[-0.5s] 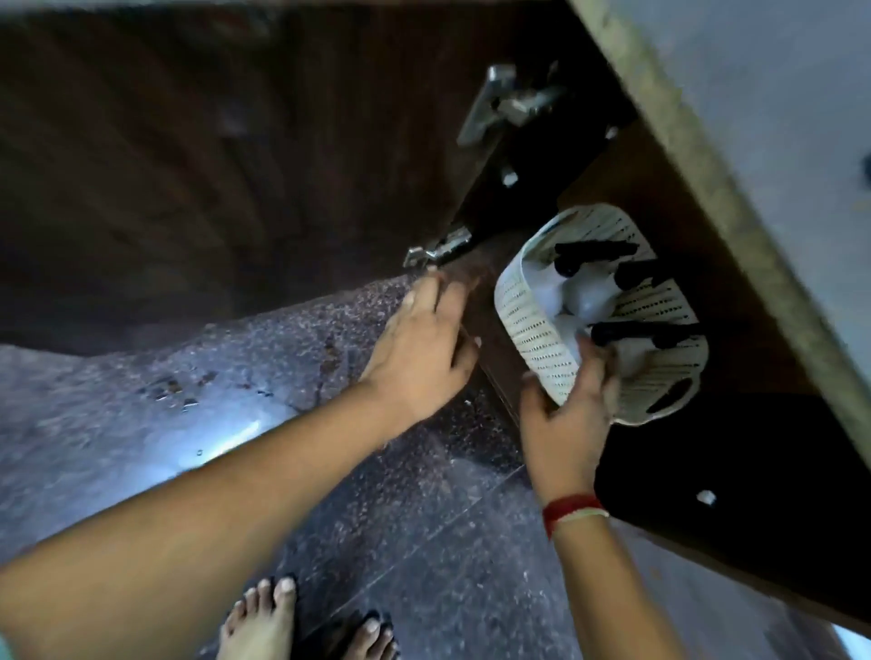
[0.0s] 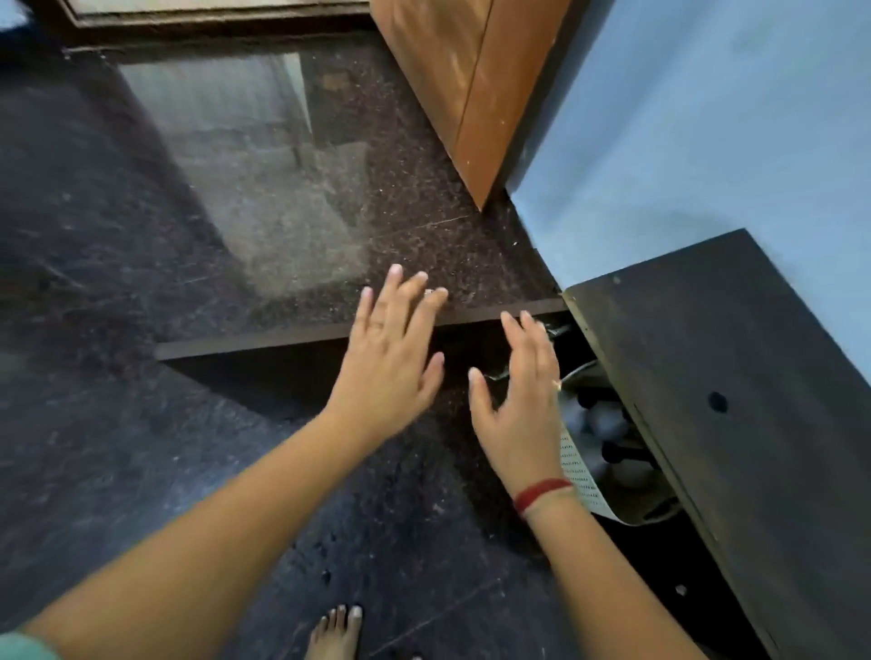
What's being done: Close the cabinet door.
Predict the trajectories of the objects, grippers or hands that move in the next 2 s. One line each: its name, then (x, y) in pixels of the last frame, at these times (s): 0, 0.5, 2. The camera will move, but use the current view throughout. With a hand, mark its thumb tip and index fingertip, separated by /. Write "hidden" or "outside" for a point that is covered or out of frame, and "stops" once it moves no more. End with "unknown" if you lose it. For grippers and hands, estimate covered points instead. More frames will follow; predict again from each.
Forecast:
dark brown cabinet door: (333, 365) (370, 363) (549, 478)
left hand: (437, 354)/(435, 291) (341, 373)/(321, 303) (578, 596)/(551, 583)
right hand: (473, 366)/(505, 311) (434, 347)/(455, 284) (558, 519)/(574, 450)

